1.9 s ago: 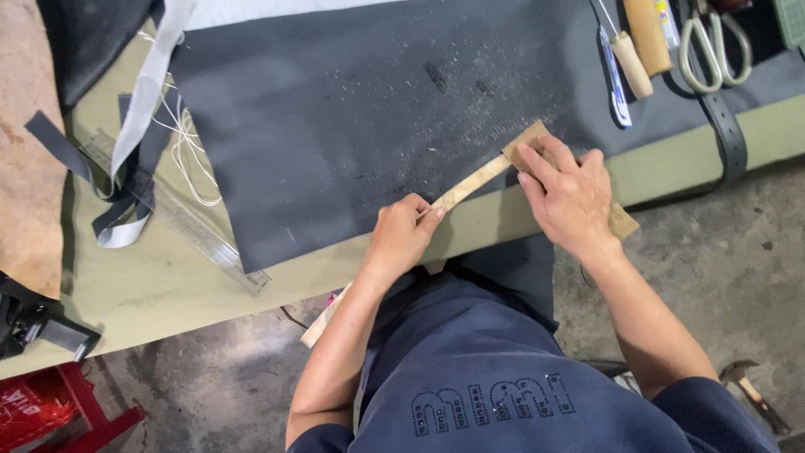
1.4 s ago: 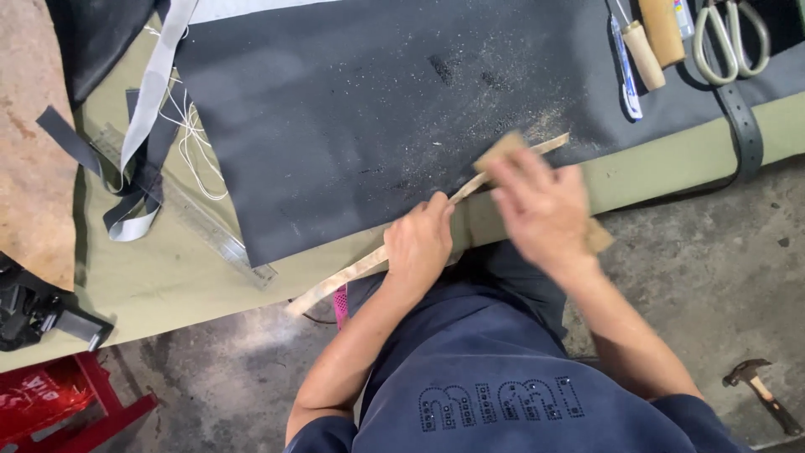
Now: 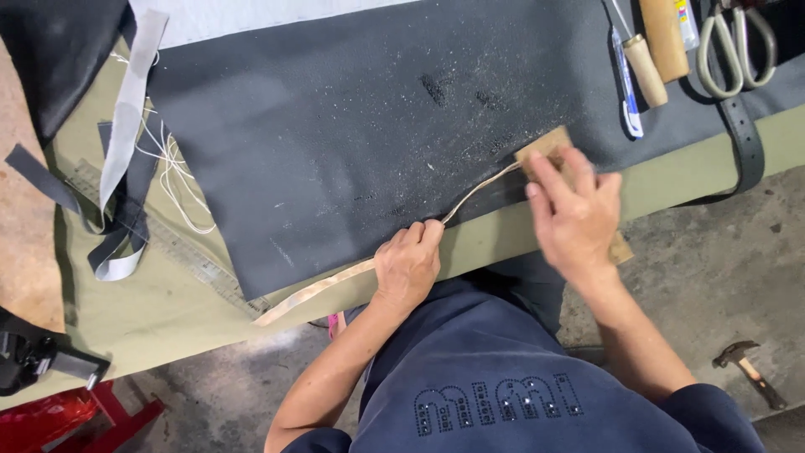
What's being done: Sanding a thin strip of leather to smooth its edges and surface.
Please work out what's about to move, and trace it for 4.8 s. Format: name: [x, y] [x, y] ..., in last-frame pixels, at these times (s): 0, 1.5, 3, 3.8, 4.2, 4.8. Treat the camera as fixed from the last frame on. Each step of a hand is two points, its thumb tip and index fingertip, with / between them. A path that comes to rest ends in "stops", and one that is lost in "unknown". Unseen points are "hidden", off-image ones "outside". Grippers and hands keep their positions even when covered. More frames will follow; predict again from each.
brown sandpaper piece: [575, 198] [540, 209] [567, 219] [563, 218] [574, 214] [509, 247]
right hand: [530, 186]/[532, 160] [490, 202]/[486, 181] [520, 209]/[519, 183] [517, 209]/[516, 184] [530, 203]/[532, 178] [462, 248]/[457, 221]

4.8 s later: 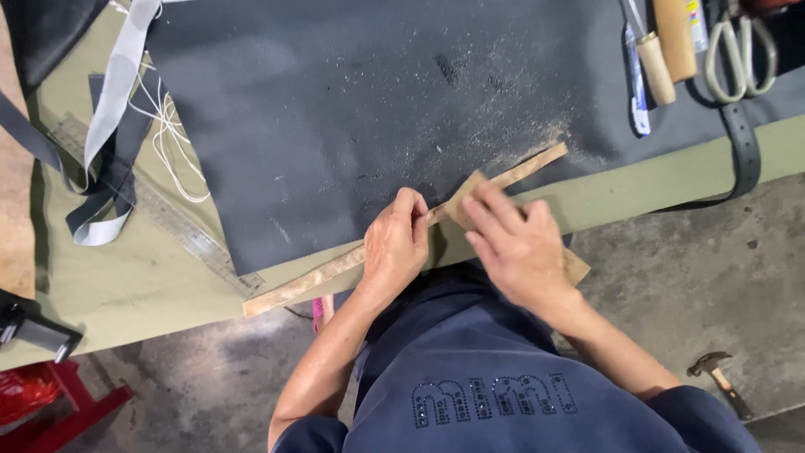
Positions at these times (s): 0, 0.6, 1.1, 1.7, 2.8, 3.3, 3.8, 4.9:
thin tan leather strip: [409, 230] [409, 230] [427, 220] stops
brown sandpaper piece: [516, 232] [557, 206] [540, 204] [519, 217] [564, 200] [526, 216] [499, 225] [537, 213]
right hand: [468, 231]/[465, 202] [508, 195]/[512, 167] [490, 195]/[485, 169] [472, 217]/[464, 192] [518, 188]/[516, 163] [479, 214]/[471, 191] [454, 223]/[445, 203] [490, 211]/[485, 185]

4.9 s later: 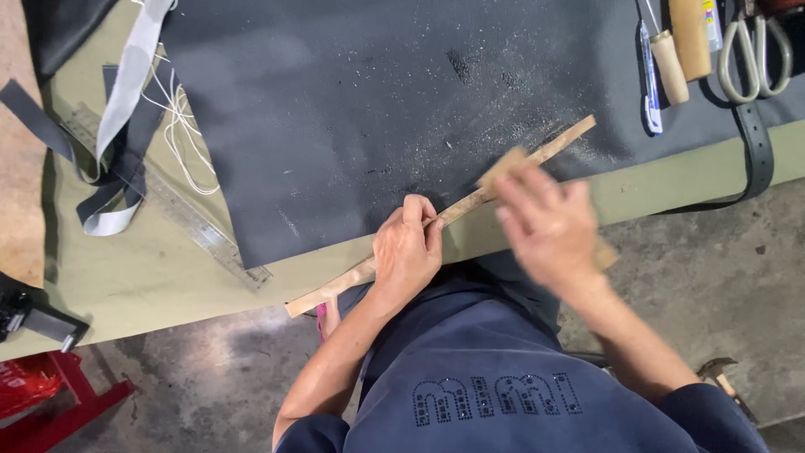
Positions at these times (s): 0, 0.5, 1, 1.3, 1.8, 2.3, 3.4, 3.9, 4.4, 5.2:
brown sandpaper piece: [548, 211] [517, 230] [541, 219] [583, 204] [557, 197] [515, 216] [603, 176] [585, 181] [617, 172] [580, 191]
left hand: [439, 224]/[429, 219] [440, 223]/[430, 219] [441, 224]/[430, 221] [438, 221]/[443, 215] [442, 214]/[435, 203] [442, 214]/[434, 207] [435, 215]/[437, 217] [444, 219]/[441, 217] [430, 232]/[433, 220] [463, 204]/[458, 214]
right hand: [501, 208]/[496, 183] [470, 230]/[464, 209] [490, 218]/[485, 196] [546, 196]/[550, 168] [514, 185]/[514, 159] [469, 217]/[462, 195] [566, 154]/[567, 135] [545, 164]/[546, 141] [575, 151]/[584, 129] [535, 180]/[534, 153]

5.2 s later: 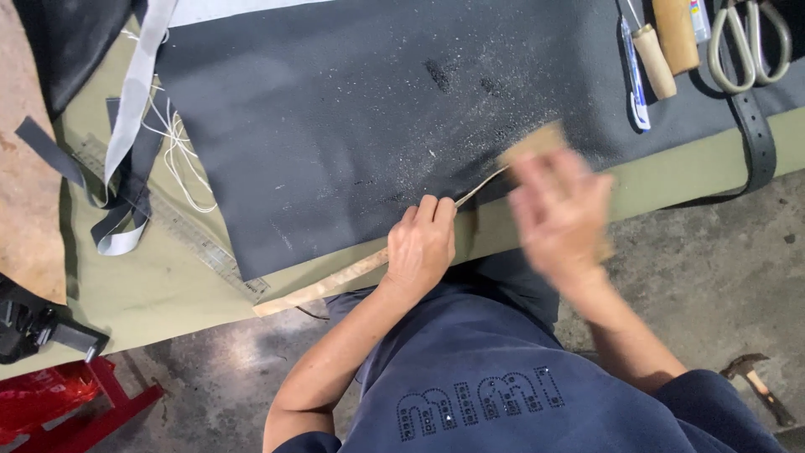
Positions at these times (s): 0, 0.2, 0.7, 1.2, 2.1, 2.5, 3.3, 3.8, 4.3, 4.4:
brown sandpaper piece: [558, 196] [545, 196] [582, 171] [575, 183] [525, 219] [523, 224] [510, 208] [539, 205] [552, 203] [525, 209]
right hand: [515, 186]/[510, 160] [499, 189]/[493, 166] [539, 157]/[542, 134] [533, 171]/[531, 147] [483, 225]/[473, 202] [479, 229]/[470, 208] [465, 212]/[459, 195] [489, 207]/[482, 189] [504, 200]/[499, 181] [478, 213]/[473, 194]

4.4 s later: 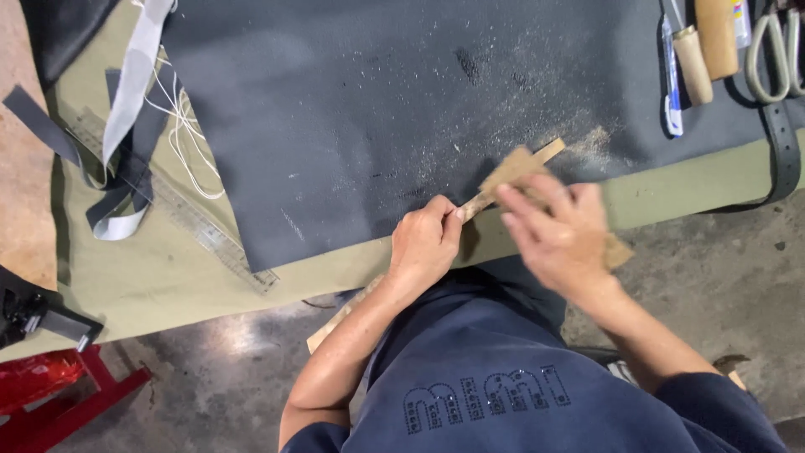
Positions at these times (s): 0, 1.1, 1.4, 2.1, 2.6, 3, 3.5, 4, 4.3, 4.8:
thin tan leather strip: [428, 239] [421, 242] [413, 250] [408, 250] [407, 248] [410, 247] [406, 249] [426, 250] [414, 265] [412, 258]
brown sandpaper piece: [556, 211] [596, 200] [543, 219] [583, 208] [592, 204] [588, 206] [539, 223] [592, 208] [576, 217] [555, 221]
left hand: [458, 213]/[455, 222] [436, 228]/[436, 238] [435, 229]/[435, 239] [435, 233]/[432, 240] [430, 229]/[429, 239] [432, 229]/[429, 238] [433, 232]/[429, 242] [456, 245]/[435, 240] [447, 235]/[449, 267] [440, 237]/[441, 264]
right hand: [505, 213]/[502, 192] [543, 190]/[543, 162] [495, 220]/[491, 197] [537, 198]/[541, 172] [539, 199]/[548, 171] [535, 199]/[546, 164] [486, 226]/[486, 198] [550, 202]/[552, 171] [539, 215]/[545, 184] [504, 223]/[495, 205]

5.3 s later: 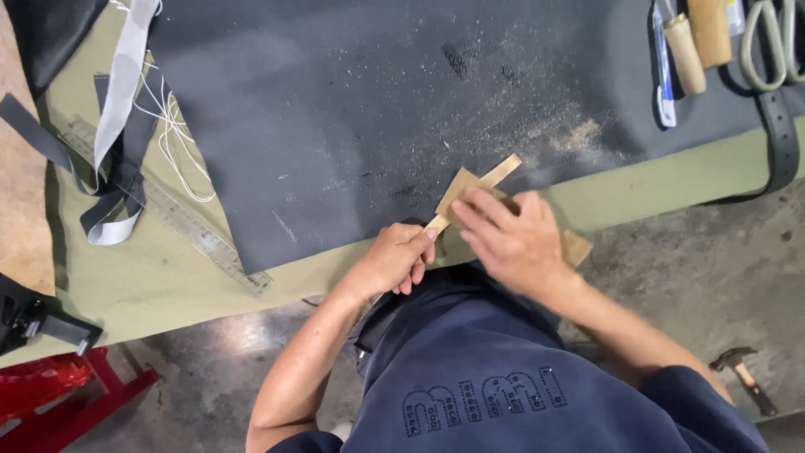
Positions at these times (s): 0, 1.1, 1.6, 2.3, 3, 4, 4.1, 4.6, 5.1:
thin tan leather strip: [405, 255] [405, 255] [397, 228] [370, 201] [376, 204] [412, 231] [409, 233] stops
brown sandpaper piece: [513, 223] [562, 200] [566, 212] [487, 166] [567, 187] [578, 203] [581, 203] [537, 215] [566, 204]
left hand: [431, 234]/[432, 263] [430, 236]/[430, 265] [444, 202]/[430, 221] [436, 207]/[447, 184] [438, 167]/[423, 159] [451, 211]/[443, 203] [450, 211]/[443, 203] [448, 210]/[441, 204] [446, 215]/[440, 209]
right hand: [464, 228]/[457, 205] [512, 203]/[514, 172] [607, 157]/[526, 176] [535, 185]/[544, 136] [550, 200]/[569, 158] [528, 195]/[532, 167] [534, 192]/[543, 170] [491, 215]/[492, 192] [523, 197]/[524, 179]

